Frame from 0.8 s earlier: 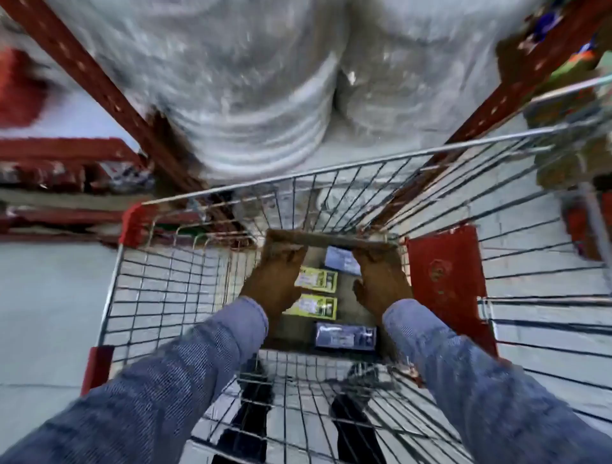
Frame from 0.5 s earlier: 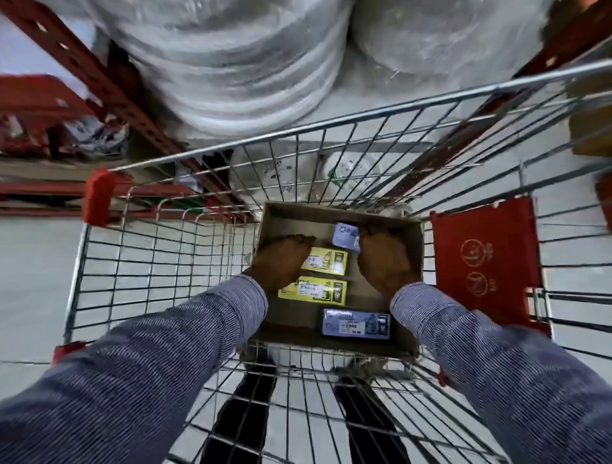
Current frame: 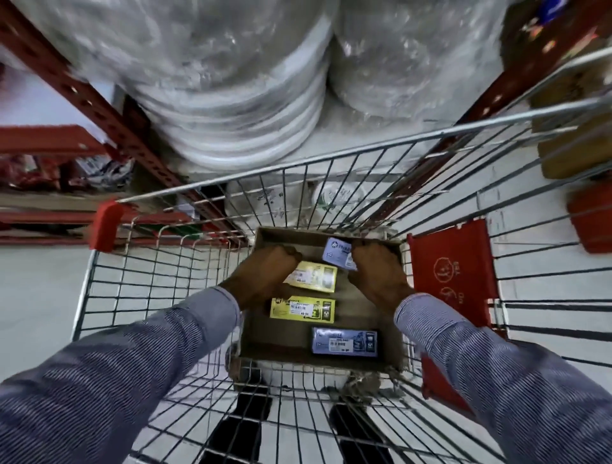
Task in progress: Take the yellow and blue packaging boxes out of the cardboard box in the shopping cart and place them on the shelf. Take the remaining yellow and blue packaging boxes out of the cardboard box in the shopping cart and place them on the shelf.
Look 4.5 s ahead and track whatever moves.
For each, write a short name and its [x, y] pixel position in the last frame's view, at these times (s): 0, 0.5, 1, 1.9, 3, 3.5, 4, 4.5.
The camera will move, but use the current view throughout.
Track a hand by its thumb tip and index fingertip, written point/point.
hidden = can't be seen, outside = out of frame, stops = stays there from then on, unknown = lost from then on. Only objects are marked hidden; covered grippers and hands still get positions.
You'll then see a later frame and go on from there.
yellow packaging box: [302, 309] [302, 309] [302, 309] [302, 309] [302, 309] [302, 309] [308, 308] [287, 259]
blue packaging box: [344, 342] [344, 342] [344, 342] [344, 342] [344, 342] [344, 342] [340, 340] [359, 299]

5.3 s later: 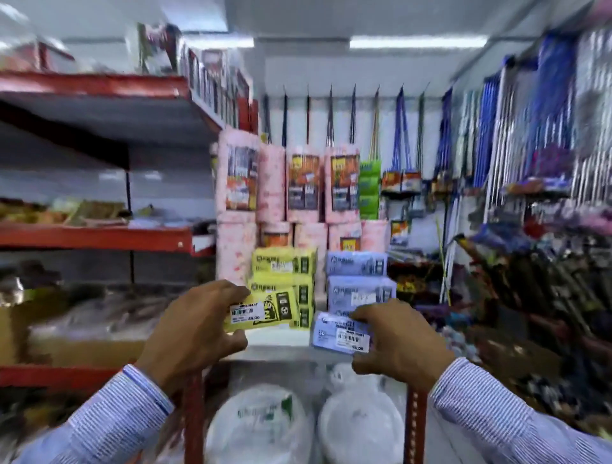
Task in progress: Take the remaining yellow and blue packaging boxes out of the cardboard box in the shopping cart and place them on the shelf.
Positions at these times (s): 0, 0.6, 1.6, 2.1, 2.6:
yellow packaging box: [260, 310] [280, 268] [278, 271] stops
blue packaging box: [350, 335] [360, 268] [356, 267] [356, 267] [366, 271]
left hand: [242, 341]/[246, 296] [273, 280]/[280, 256] [262, 281]/[270, 249] [331, 284]/[335, 252] [346, 287]/[350, 257]
right hand: [353, 364]/[359, 330] [361, 279]/[360, 261] [287, 279]/[285, 248] [364, 281]/[366, 247] [372, 287]/[376, 255]

